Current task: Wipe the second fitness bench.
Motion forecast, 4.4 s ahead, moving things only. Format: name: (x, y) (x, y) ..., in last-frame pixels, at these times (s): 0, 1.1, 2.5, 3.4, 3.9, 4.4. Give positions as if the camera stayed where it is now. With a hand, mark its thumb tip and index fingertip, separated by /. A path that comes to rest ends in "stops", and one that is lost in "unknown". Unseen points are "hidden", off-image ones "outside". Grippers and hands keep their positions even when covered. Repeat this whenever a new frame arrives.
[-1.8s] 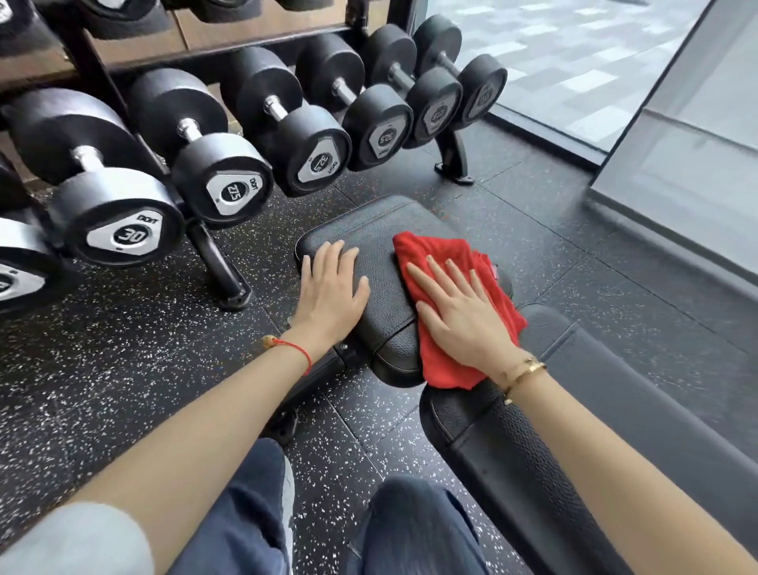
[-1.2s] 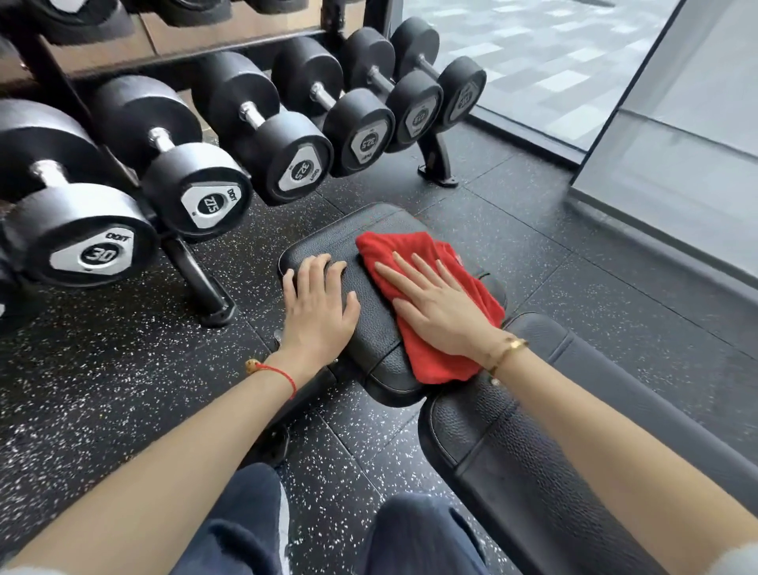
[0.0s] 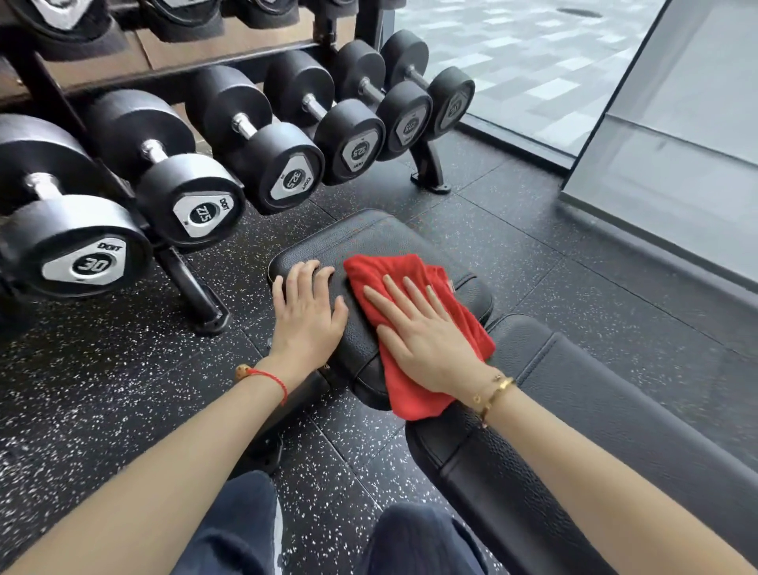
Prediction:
red towel: (417, 330) (443, 283) (518, 397) (644, 494) (656, 466) (633, 435)
left hand: (339, 298)/(325, 270) (362, 301)/(351, 271) (407, 330)/(410, 301) (529, 388)/(540, 353) (539, 404)/(546, 368) (540, 404)/(546, 369)
right hand: (379, 328)/(367, 288) (411, 267)/(406, 237) (468, 380)/(466, 333) (587, 464)/(586, 406) (593, 436)/(602, 382) (578, 399)/(591, 352)

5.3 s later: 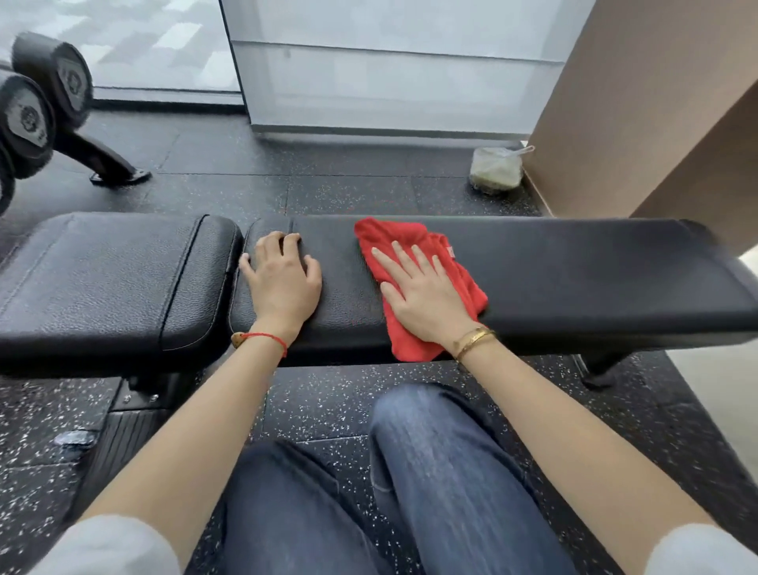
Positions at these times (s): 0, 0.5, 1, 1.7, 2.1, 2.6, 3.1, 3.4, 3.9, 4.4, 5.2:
red towel: (418, 285) (419, 278) (494, 255) (542, 255) (622, 286) (571, 281) (668, 259) (595, 244) (656, 292) (680, 276) (559, 286)
left hand: (306, 258)/(296, 240) (307, 259)/(296, 240) (368, 256)/(358, 240) (467, 272)/(454, 252) stops
right hand: (386, 284)/(378, 249) (385, 277)/(377, 243) (460, 251)/(455, 222) (511, 249)/(505, 220) (590, 279)/(586, 248) (541, 276)/(531, 245) (637, 249)/(637, 227) (566, 235)/(560, 211) (620, 284)/(616, 253) (645, 265)/(643, 238) (531, 282)/(521, 250)

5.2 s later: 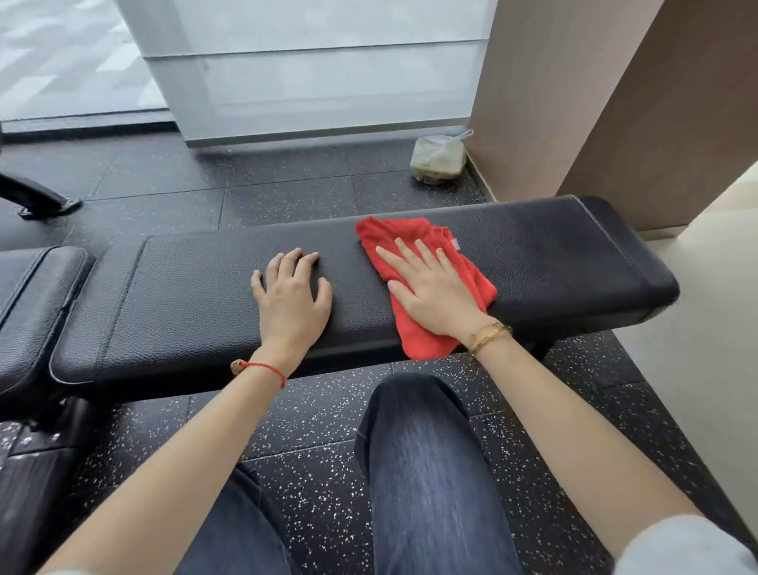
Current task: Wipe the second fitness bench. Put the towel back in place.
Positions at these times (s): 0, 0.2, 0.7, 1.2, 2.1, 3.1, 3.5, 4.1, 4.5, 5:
red towel: (424, 282) (464, 254) (367, 304) (365, 261) (337, 306) hidden hidden hidden hidden hidden
left hand: (322, 279)/(313, 256) (295, 284)/(285, 261) (262, 290)/(254, 265) stops
right hand: (392, 281)/(382, 247) (429, 249)/(428, 219) (332, 306)/(319, 270) (327, 261)/(323, 228) (345, 286)/(366, 269) outside unknown

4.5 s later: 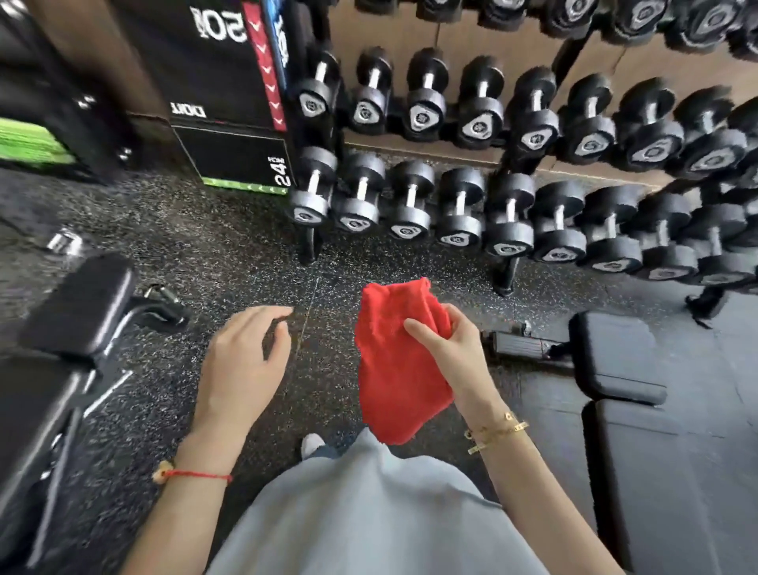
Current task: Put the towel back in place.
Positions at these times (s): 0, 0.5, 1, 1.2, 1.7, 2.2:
red towel: (402, 356) (227, 260) (163, 121) (141, 81) (97, 34) outside
left hand: (281, 329)/(288, 312) (101, 267)/(109, 255) (60, 118)/(65, 113) (43, 80)/(48, 76) (14, 19)/(19, 17) outside
right hand: (405, 322)/(416, 319) (223, 229)/(238, 229) (155, 94)/(168, 99) (132, 56)/(142, 58) (90, 10)/(103, 16) outside

